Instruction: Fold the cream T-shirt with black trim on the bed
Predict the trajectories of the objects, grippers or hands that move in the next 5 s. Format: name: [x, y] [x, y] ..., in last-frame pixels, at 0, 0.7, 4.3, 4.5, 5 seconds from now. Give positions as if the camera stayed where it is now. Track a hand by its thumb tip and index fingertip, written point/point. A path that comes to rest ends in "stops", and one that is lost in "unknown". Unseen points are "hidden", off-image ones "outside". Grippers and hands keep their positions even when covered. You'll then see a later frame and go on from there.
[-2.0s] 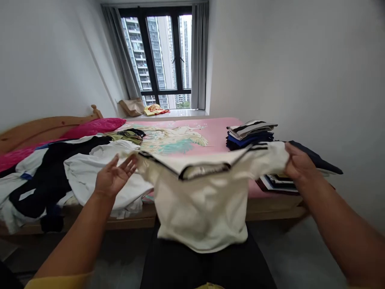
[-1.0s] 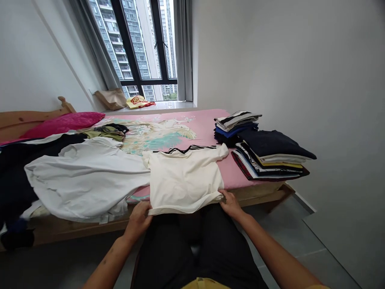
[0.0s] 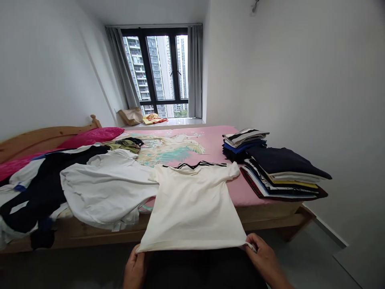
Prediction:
cream T-shirt with black trim: [194, 205] [197, 207] [191, 172] [195, 181] [195, 181]
loose white garment: [107, 189] [107, 189] [107, 189] [107, 189] [106, 171]
left hand: [146, 245]/[146, 245] [142, 250]/[138, 251] unknown
right hand: [245, 243]/[248, 247] [266, 241]/[268, 242] [194, 261]/[183, 224] [187, 265]/[178, 259] [214, 236]/[212, 239]

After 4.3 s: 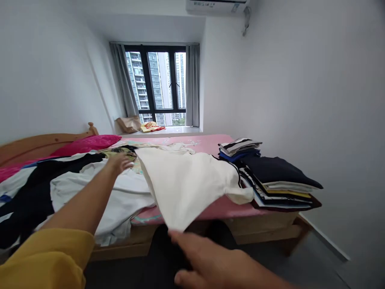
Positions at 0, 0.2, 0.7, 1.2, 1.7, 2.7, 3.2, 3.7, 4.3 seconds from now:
cream T-shirt with black trim: [188, 181] [192, 191] [192, 191] [192, 191] [190, 188] [190, 190] [189, 189] [189, 190] [191, 195]
loose white garment: [111, 201] [111, 201] [104, 179] [101, 172] stops
right hand: [184, 277]/[175, 236] [179, 283]/[170, 276] [209, 250]/[208, 254] [220, 230]/[220, 230] [244, 203]/[248, 201] [246, 204]/[247, 204] [244, 196]/[242, 197] [239, 198]/[243, 203] [242, 223]/[245, 226]

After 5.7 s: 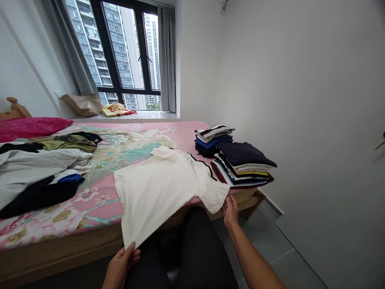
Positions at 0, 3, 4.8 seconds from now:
cream T-shirt with black trim: [165, 185] [160, 178] [164, 189]
left hand: [137, 244]/[135, 246] [119, 210]/[116, 212] [108, 232]/[106, 242]

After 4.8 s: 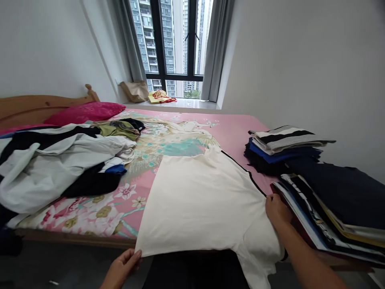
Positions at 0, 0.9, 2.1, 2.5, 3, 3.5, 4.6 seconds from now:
cream T-shirt with black trim: [205, 205] [201, 196] [218, 186] [221, 184] [222, 184] [223, 181] [215, 185]
left hand: [141, 248]/[139, 255] [163, 157]/[163, 153] [228, 149]/[231, 149] [229, 151]/[232, 152] [234, 150]/[234, 150] [249, 161]/[252, 161] unknown

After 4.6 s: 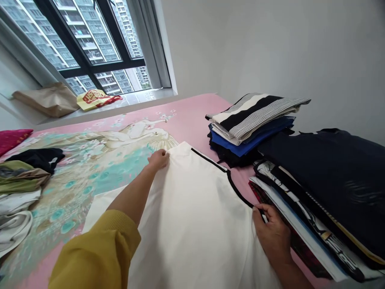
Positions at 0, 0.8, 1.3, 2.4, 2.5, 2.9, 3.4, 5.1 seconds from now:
cream T-shirt with black trim: [177, 229] [164, 241] [172, 251] [161, 282] [170, 259] [167, 288] outside [144, 284]
right hand: [255, 209]/[256, 207] [254, 213]/[257, 211] [255, 214]/[257, 209] outside/[303, 272] outside outside outside [311, 284]/[287, 276]

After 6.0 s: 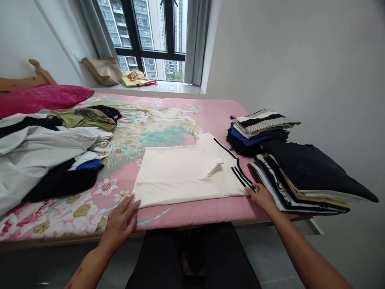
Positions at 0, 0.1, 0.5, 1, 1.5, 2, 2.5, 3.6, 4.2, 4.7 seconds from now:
cream T-shirt with black trim: [188, 173] [187, 173] [186, 172] [186, 173] [186, 173] [187, 174] [187, 174] [189, 177] [189, 182] [189, 182]
left hand: [136, 216]/[140, 202] [136, 216]/[140, 203] [136, 217]/[143, 203] [136, 205]/[143, 196] [133, 209]/[140, 200] [132, 210]/[139, 200] [132, 211]/[139, 200] [129, 217]/[139, 206] [179, 207]/[184, 196] [158, 184]/[158, 176]
right hand: [247, 188]/[251, 186] [248, 188]/[251, 184] [252, 198]/[246, 187] [245, 192]/[240, 185] [248, 201]/[239, 191] [219, 185]/[211, 171] [216, 183]/[219, 173] [261, 207]/[249, 196] [212, 194]/[209, 185] [212, 180]/[212, 171]

